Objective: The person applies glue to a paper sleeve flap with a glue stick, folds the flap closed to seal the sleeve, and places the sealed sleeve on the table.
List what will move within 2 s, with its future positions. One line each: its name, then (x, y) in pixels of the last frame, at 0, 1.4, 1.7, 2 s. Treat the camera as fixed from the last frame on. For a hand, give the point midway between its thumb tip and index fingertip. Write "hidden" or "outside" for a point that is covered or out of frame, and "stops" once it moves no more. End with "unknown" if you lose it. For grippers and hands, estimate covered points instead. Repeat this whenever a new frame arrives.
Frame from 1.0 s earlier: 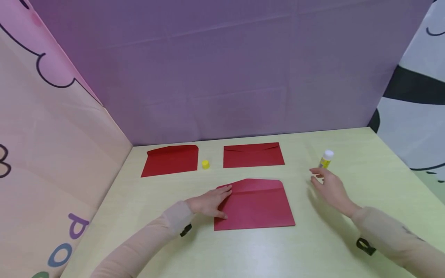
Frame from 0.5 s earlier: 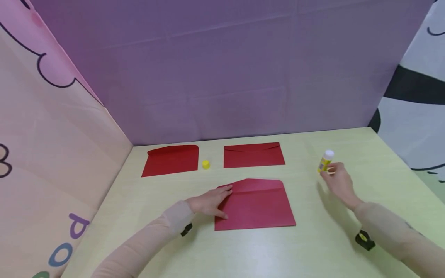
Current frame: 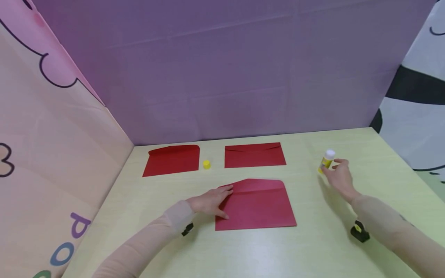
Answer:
yellow and white glue stick: (327, 161) (306, 162) (297, 162) (287, 166)
right hand: (330, 164) (306, 161) (296, 164) (287, 167)

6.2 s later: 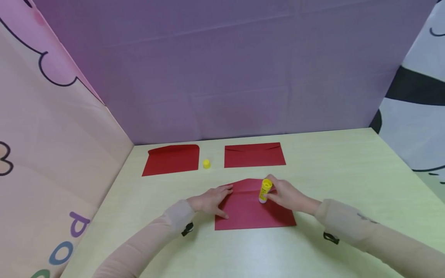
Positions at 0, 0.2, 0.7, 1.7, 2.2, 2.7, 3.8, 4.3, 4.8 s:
yellow and white glue stick: (265, 191) (264, 191) (259, 190) (243, 190) (247, 190) (257, 190) (264, 196) (270, 185) (290, 173)
right hand: (264, 192) (264, 191) (258, 191) (242, 191) (246, 191) (256, 191) (270, 195) (272, 188) (290, 176)

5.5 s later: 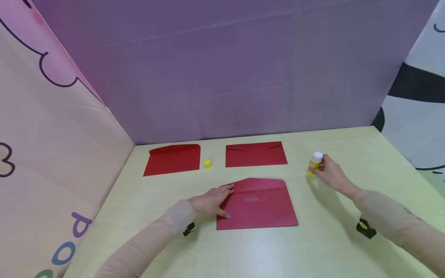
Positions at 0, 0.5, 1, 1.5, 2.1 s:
right hand: (314, 165) (320, 164) (322, 164) (322, 165) (325, 159)

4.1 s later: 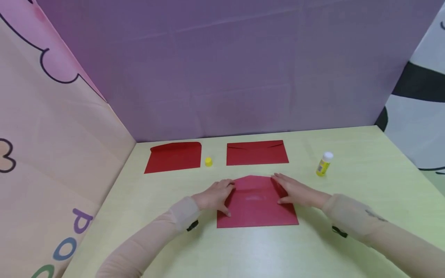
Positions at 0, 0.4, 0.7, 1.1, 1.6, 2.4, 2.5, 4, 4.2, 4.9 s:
right hand: (275, 189) (273, 188) (273, 190) (275, 193) (275, 197) (275, 199) (275, 200) (248, 211) (252, 211) (268, 209)

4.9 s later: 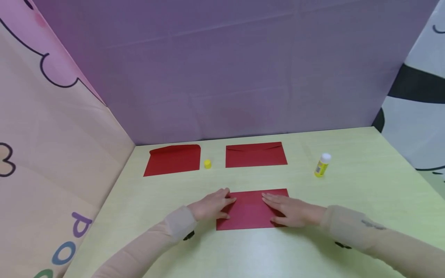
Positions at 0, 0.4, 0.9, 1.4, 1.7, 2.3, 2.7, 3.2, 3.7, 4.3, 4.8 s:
right hand: (267, 210) (270, 209) (268, 211) (268, 213) (267, 213) (264, 213) (250, 215) unknown

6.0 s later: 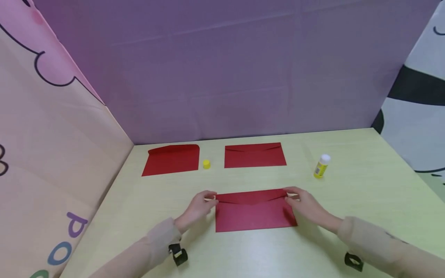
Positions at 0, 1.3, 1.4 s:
red paper envelope: (255, 210) (254, 195) (254, 192)
left hand: (218, 197) (219, 188) (220, 186)
right hand: (285, 194) (291, 188) (291, 186)

